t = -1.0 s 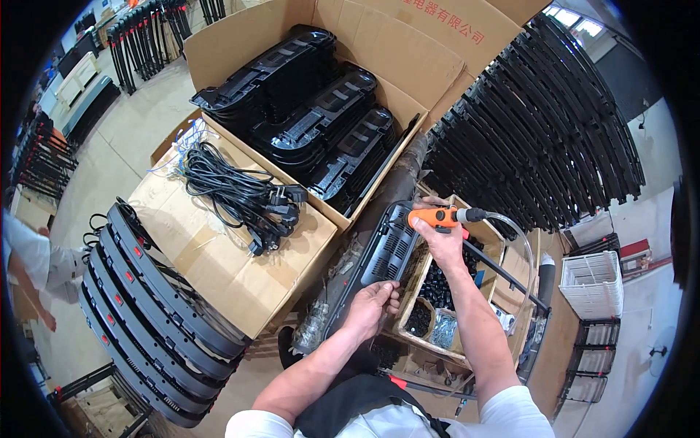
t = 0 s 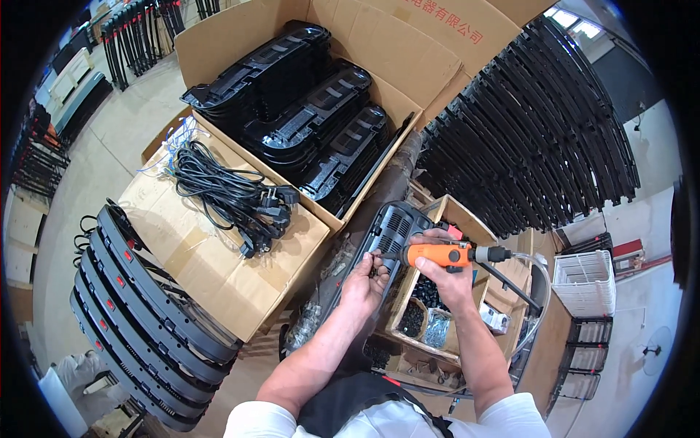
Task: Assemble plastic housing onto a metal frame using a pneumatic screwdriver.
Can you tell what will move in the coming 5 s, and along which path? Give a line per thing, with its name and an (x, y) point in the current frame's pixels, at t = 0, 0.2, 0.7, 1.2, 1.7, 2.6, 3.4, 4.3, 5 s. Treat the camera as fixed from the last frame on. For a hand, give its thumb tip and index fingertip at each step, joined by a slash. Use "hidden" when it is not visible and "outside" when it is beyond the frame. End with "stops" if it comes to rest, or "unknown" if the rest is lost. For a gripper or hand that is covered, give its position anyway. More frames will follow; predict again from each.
orange pneumatic screwdriver: (448, 255) (450, 257) (447, 254) (433, 236) (418, 220) (419, 319) (387, 307) (419, 344) (403, 339)
left hand: (366, 254)/(378, 254) (368, 253)/(379, 253) (371, 253)/(386, 250) (387, 281)/(398, 278) (375, 297)/(386, 296) (354, 317)/(366, 315) (354, 336)/(360, 334) (335, 325)/(347, 324) (333, 325)/(346, 318)
right hand: (420, 259)/(429, 233) (424, 262)/(432, 236) (419, 258)/(428, 233) (406, 239)/(417, 218) (394, 230)/(400, 210) (389, 327)/(396, 296) (359, 319)/(361, 297) (390, 354)/(397, 322) (374, 348)/(381, 319)

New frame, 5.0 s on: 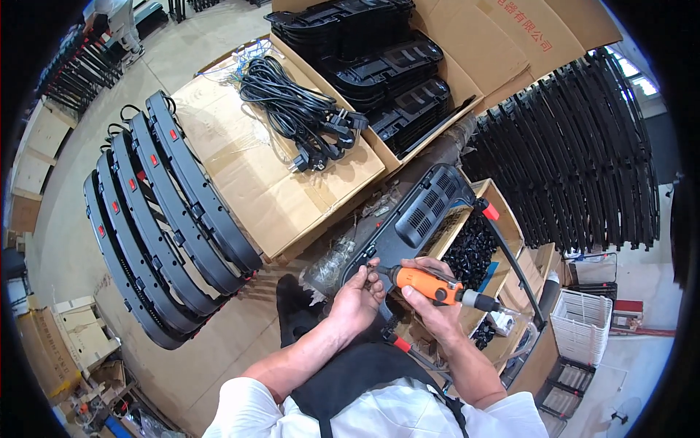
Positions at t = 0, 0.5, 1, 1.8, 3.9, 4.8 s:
orange pneumatic screwdriver: (437, 288) (425, 287) (423, 316) (403, 386) hidden (352, 421)
dark gray plastic housing with black metal frame: (404, 230) (404, 230) (404, 230) (404, 230) hidden (136, 298)
left hand: (363, 265)/(376, 263) (366, 269)/(377, 267) (391, 283)/(404, 284) (418, 337)/(409, 327) outside/(152, 432) (83, 301)/(80, 295)
right hand: (406, 291)/(419, 262) (391, 283)/(399, 260) (416, 300)/(431, 269) (424, 381)/(422, 379) unknown

